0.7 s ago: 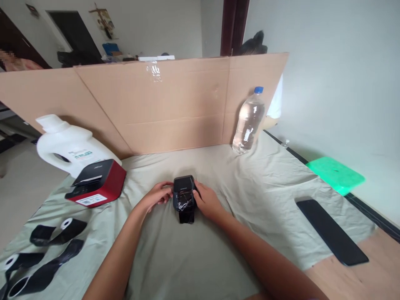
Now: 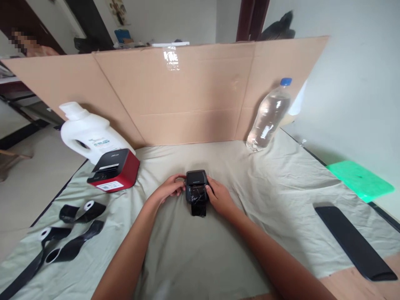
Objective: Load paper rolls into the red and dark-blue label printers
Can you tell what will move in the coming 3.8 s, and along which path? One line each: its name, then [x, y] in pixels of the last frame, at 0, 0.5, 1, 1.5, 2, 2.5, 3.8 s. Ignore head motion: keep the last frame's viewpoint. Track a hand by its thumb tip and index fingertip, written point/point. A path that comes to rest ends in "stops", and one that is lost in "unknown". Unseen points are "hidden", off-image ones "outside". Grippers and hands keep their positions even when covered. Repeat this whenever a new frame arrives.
black paper roll: hidden [196, 181] [195, 177] [187, 173] [170, 175] [166, 174] [173, 173]
left hand: [185, 186]/[188, 177] [190, 187]/[190, 173] [190, 188]/[190, 172] [178, 173]/[180, 162] [177, 181]/[178, 168] [174, 178]/[169, 165] [176, 177]/[174, 160]
right hand: [207, 185]/[203, 175] [205, 176]/[202, 165] [197, 180]/[197, 177] [194, 166]/[198, 173] [180, 165]/[181, 174] [176, 175]/[170, 170] [180, 162]/[183, 160]

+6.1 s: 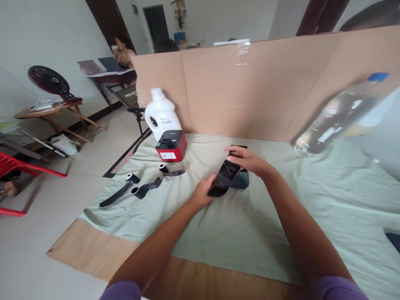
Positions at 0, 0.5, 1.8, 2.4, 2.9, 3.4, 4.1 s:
dark-blue label printer: [240, 177] [240, 168] [239, 173] [238, 173] [239, 172] [245, 175] [337, 174]
black paper roll: [233, 161] [239, 166] hidden hidden hidden hidden hidden
left hand: [221, 188]/[222, 179] [237, 182]/[245, 180] [232, 185]/[242, 182] [231, 181]/[236, 163] [231, 181]/[237, 166] [240, 187]/[244, 165] [335, 187]/[337, 170]
right hand: [228, 158]/[224, 155] [237, 164]/[231, 160] [248, 170]/[248, 166] [245, 169]/[244, 162] [245, 170]/[244, 162] [258, 173]/[250, 163] [365, 167]/[345, 164]

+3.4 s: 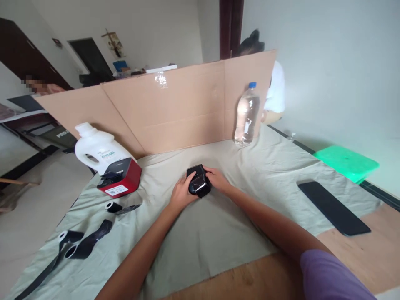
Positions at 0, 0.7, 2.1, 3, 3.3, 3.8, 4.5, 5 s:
dark-blue label printer: [198, 179] [261, 154] [257, 154] stops
red label printer: [120, 178] [120, 178] [120, 175] [191, 175] stops
left hand: [198, 192]/[195, 171] [263, 163]/[260, 151] [108, 177]/[109, 174] [186, 191]/[176, 176] [185, 193]/[175, 178] [184, 194]/[175, 179] [184, 195]/[179, 185] [186, 195]/[178, 187]
right hand: [207, 174]/[198, 167] [271, 143]/[263, 144] [113, 192]/[130, 163] [193, 193]/[204, 162] [191, 196]/[204, 163] [192, 197]/[205, 165] [192, 197]/[204, 166] [193, 196]/[200, 167]

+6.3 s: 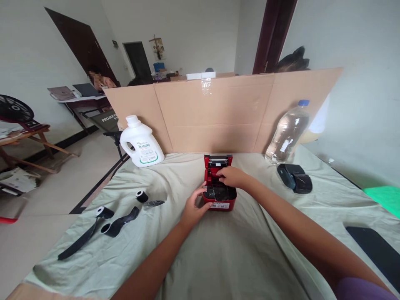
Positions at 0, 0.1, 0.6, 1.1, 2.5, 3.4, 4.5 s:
black paper roll: [142, 197] [142, 197] [142, 197] [142, 197] [169, 186] [216, 179] hidden
black paper roll: [218, 181] [217, 183] [203, 172] [143, 176] [148, 177] stops
left hand: [211, 203]/[207, 191] [212, 203]/[207, 191] [212, 203]/[208, 190] [210, 202]/[208, 189] [210, 201]/[209, 192] [210, 201]/[217, 198] [216, 215]/[227, 210]
right hand: [220, 180]/[217, 181] [218, 185]/[218, 183] [202, 172]/[202, 167] [145, 178]/[144, 173] [172, 194]/[170, 179] [220, 179]/[216, 177] [232, 182]/[231, 167]

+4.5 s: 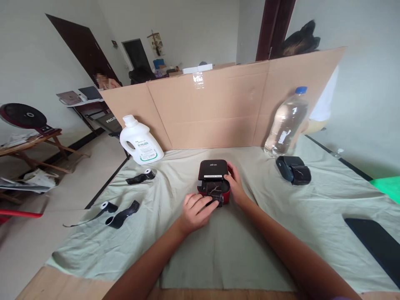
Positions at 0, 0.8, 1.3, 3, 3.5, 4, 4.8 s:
dark-blue label printer: [292, 169] [292, 169] [292, 169] [292, 169] [292, 169] [288, 168] [210, 182]
red label printer: [214, 181] [214, 181] [214, 181] [148, 167] stops
black paper roll: [149, 174] [149, 174] [149, 174] [131, 194] stops
left hand: [208, 208]/[218, 203] [206, 196]/[202, 180] [154, 173]/[152, 167] unknown
right hand: [226, 176]/[225, 162] [226, 178]/[225, 163] [226, 177]/[225, 164] [152, 179]/[161, 155] [146, 181]/[157, 161] [282, 168]/[299, 159] [202, 187]/[215, 168]

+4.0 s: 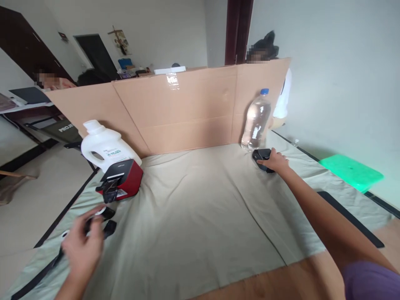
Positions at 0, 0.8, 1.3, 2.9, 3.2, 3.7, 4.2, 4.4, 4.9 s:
dark-blue label printer: [263, 159] [196, 183] [198, 186] [199, 182] stops
black paper roll: hidden hidden hidden [198, 176] [199, 175] [169, 179] [129, 211] stops
black paper roll: [107, 228] [107, 228] [107, 228] [107, 228] [107, 228] [107, 228] [107, 228] [74, 248] [113, 213]
right hand: [258, 160]/[270, 150] [188, 189]/[199, 168] [200, 181]/[207, 167] [208, 182]/[205, 174] stops

